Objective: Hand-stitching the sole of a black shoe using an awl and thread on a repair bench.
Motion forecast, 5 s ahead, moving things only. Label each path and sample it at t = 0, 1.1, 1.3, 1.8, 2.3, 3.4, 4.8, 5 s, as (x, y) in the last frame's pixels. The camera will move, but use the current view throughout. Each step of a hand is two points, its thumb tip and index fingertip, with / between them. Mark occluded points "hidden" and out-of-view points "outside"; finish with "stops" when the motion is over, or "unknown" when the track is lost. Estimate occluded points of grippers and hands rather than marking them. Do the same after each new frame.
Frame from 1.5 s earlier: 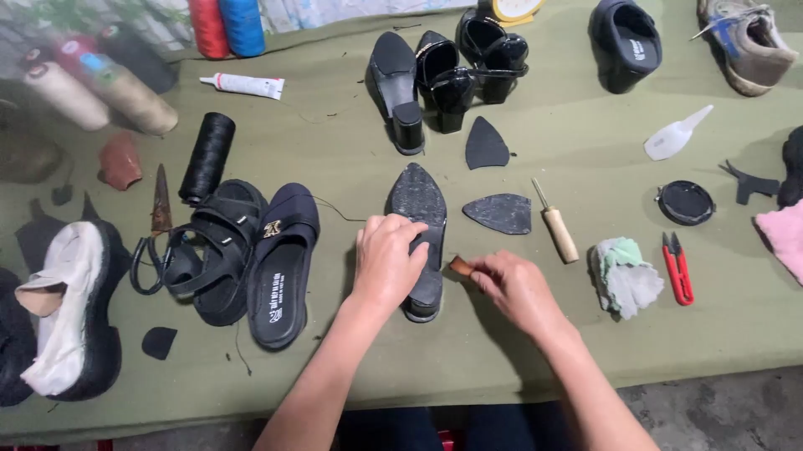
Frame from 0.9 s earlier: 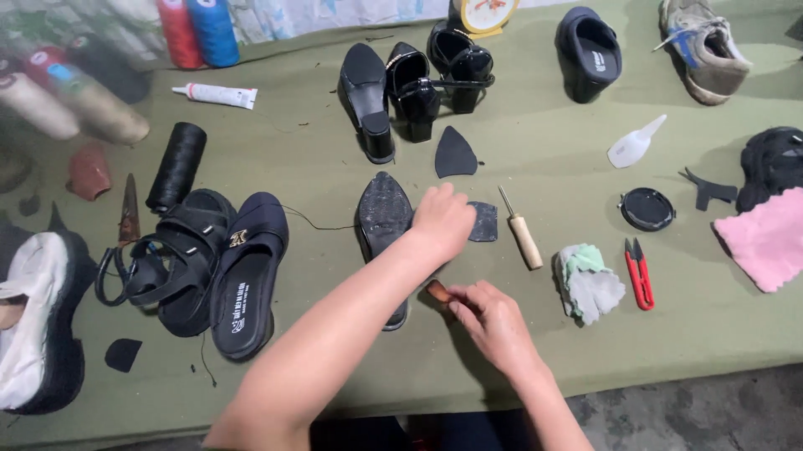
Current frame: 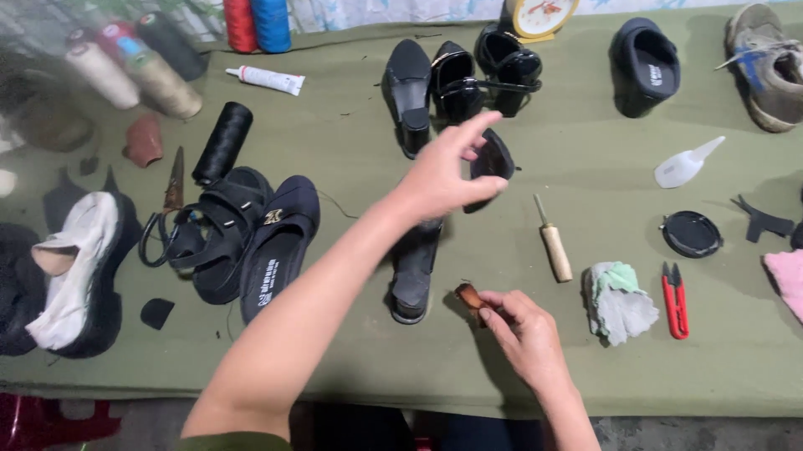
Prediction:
pointed black rubber sole piece: (492, 169) (403, 157) (408, 165) (415, 193) (418, 195) stops
small brown block tool: (469, 297) (440, 292) (443, 292) (441, 290) (443, 291) (443, 232) (424, 212) (422, 180)
left hand: (498, 183)/(502, 117) (382, 170)/(382, 167) (388, 172)/(390, 178) (386, 205)/(394, 228) (387, 214)/(396, 232) (399, 220)/(405, 221) (379, 230)/(405, 223) (379, 232)/(404, 225)
right hand: (485, 311)/(480, 298) (459, 307)/(454, 294) (463, 306)/(458, 295) (461, 306)/(455, 293) (463, 306)/(458, 294) (461, 247)/(457, 221) (432, 217)/(437, 220) (438, 185)/(440, 186)

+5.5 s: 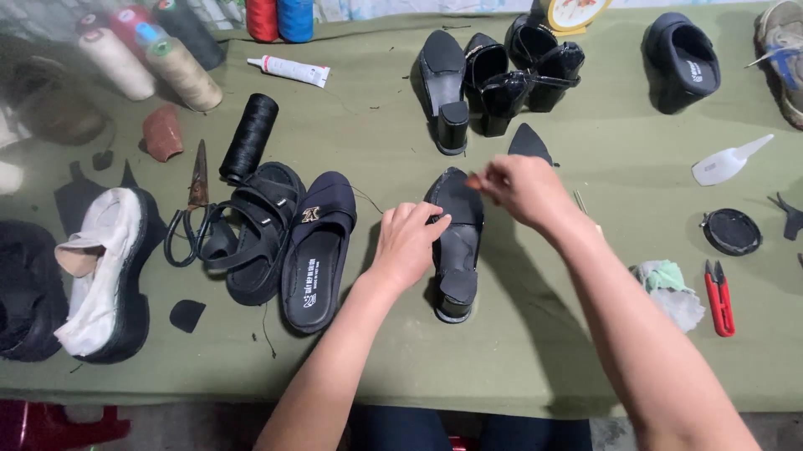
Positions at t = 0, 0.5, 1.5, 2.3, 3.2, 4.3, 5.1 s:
small brown block tool: (474, 182) (465, 178) (530, 263) hidden (532, 267) stops
wooden-handled awl: (590, 222) (590, 222) (590, 222) (503, 186) (505, 149) (513, 178) (467, 148)
left hand: (423, 232)/(449, 225) (432, 235)/(445, 222) (432, 221)/(447, 214) (465, 312)/(441, 280) stops
right hand: (480, 188)/(489, 190) (474, 184)/(473, 179) (534, 264)/(541, 257) (489, 200)/(500, 187) (494, 158)/(507, 150) (500, 190)/(514, 173) (460, 159)/(470, 150)

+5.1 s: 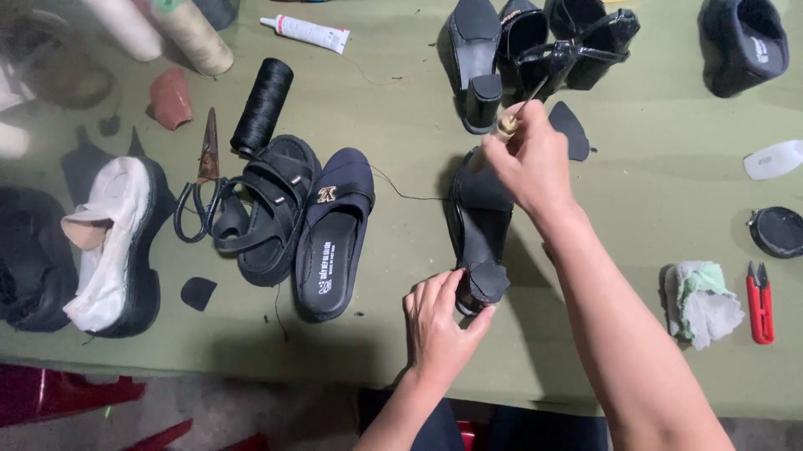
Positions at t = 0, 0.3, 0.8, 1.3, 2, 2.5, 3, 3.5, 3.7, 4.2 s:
wooden-handled awl: (504, 129) (506, 131) (502, 119) (512, 143) (531, 161) (549, 172) (530, 184) (510, 182) (504, 175) (524, 168)
left hand: (489, 307)/(462, 273) (490, 306)/(462, 273) (489, 307)/(464, 274) (491, 306)/(464, 272) (468, 306)/(462, 249) (478, 229)/(480, 212) (466, 203)/(467, 202) (466, 209)/(467, 202) (460, 209)/(465, 204) (460, 205)/(464, 196)
right hand: (495, 142)/(507, 132) (512, 104)/(499, 131) (501, 89)/(509, 123) (500, 129)/(511, 144) (529, 140)/(521, 150) (550, 146)/(541, 155) (521, 166)/(517, 173) (495, 168)/(494, 171) (495, 155)/(490, 156) (513, 145)/(512, 152)

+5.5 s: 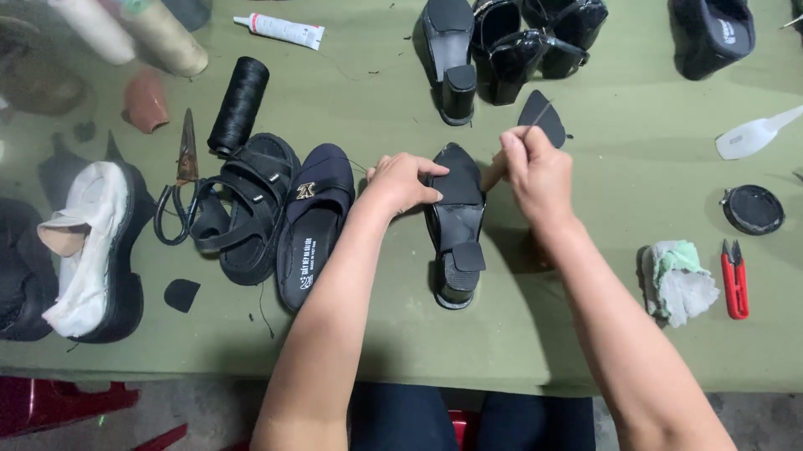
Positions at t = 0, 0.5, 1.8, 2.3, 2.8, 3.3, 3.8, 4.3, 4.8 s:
wooden-handled awl: (506, 157) (476, 143) (500, 96) (502, 146) (485, 172) (466, 155) (455, 149) (468, 144) (536, 110)
right hand: (506, 136)/(502, 143) (472, 117)/(469, 114) (488, 97)/(502, 74) (488, 152)/(497, 118) (471, 179)/(479, 144) (453, 166)/(458, 131) (444, 163)/(449, 124) (455, 153)/(458, 125) (525, 107)/(531, 77)

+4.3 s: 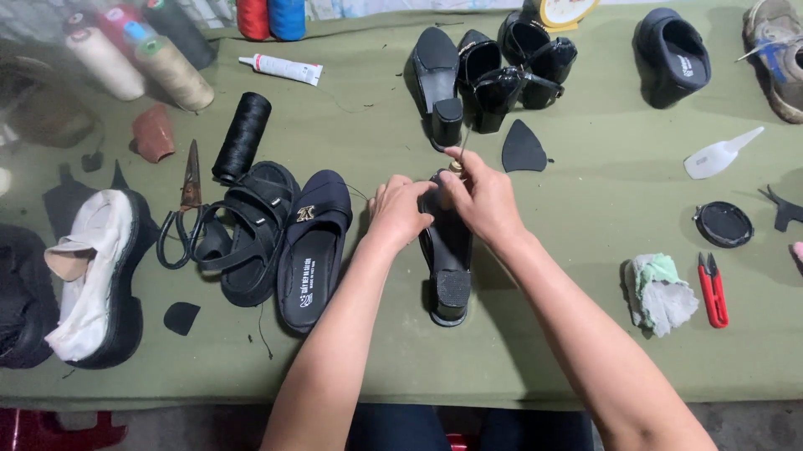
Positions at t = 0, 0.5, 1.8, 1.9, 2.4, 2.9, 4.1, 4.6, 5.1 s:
wooden-handled awl: (455, 168) (516, 136) (502, 163) (488, 181) (471, 185) (450, 188) (616, 270) (595, 273) (558, 269)
small black rubber heel piece: hidden hidden hidden hidden hidden hidden hidden (470, 252) (429, 283)
left hand: (430, 218)/(432, 187) (430, 215)/(444, 194) (429, 218)/(438, 182) (431, 217)/(438, 181) (430, 215)/(438, 194) (425, 210)/(437, 194) (478, 254)/(477, 252) (461, 240)/(470, 244) (427, 278)/(434, 280)
right hand: (444, 176)/(446, 151) (506, 134)/(510, 108) (488, 165)/(496, 148) (482, 184)/(488, 168) (462, 194)/(471, 171) (441, 197)/(448, 172) (630, 263)/(644, 247) (606, 267)/(619, 253) (566, 266)/(577, 250)

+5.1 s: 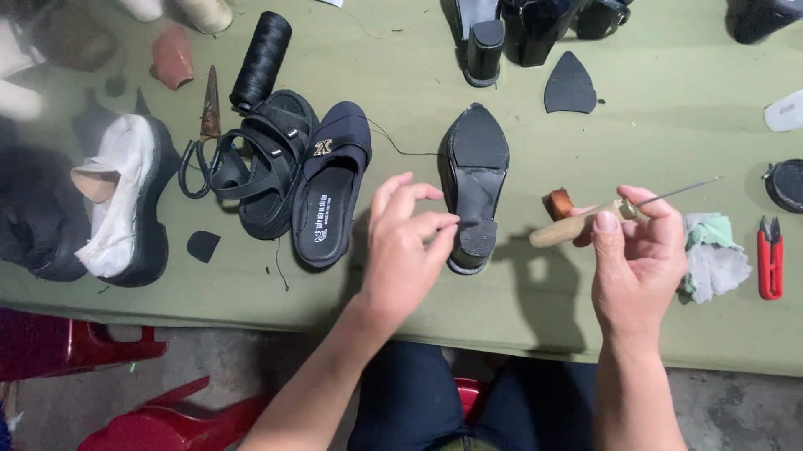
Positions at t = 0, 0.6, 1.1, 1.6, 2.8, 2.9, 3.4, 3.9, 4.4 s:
wooden-handled awl: (597, 217) (580, 218) (570, 216) (555, 213) (567, 221) (557, 223) (552, 227) (537, 228) (533, 217)
small black rubber heel piece: (449, 225) (481, 231) (482, 232) (481, 238) stops
left hand: (448, 219)/(454, 221) (474, 242)/(478, 259) (472, 251)/(482, 258) (467, 272)/(477, 265) (455, 303)/(462, 287) (455, 302)/(464, 287) (459, 307)/(465, 293) (457, 303)/(464, 290) (456, 293)/(462, 277)
right hand: (607, 213)/(624, 196) (587, 215)/(603, 199) (573, 213)/(589, 197) (558, 210)/(575, 194) (572, 220)/(589, 204) (561, 223)/(576, 208) (556, 225)/(570, 212) (539, 230)/(552, 213) (535, 216)/(546, 198)

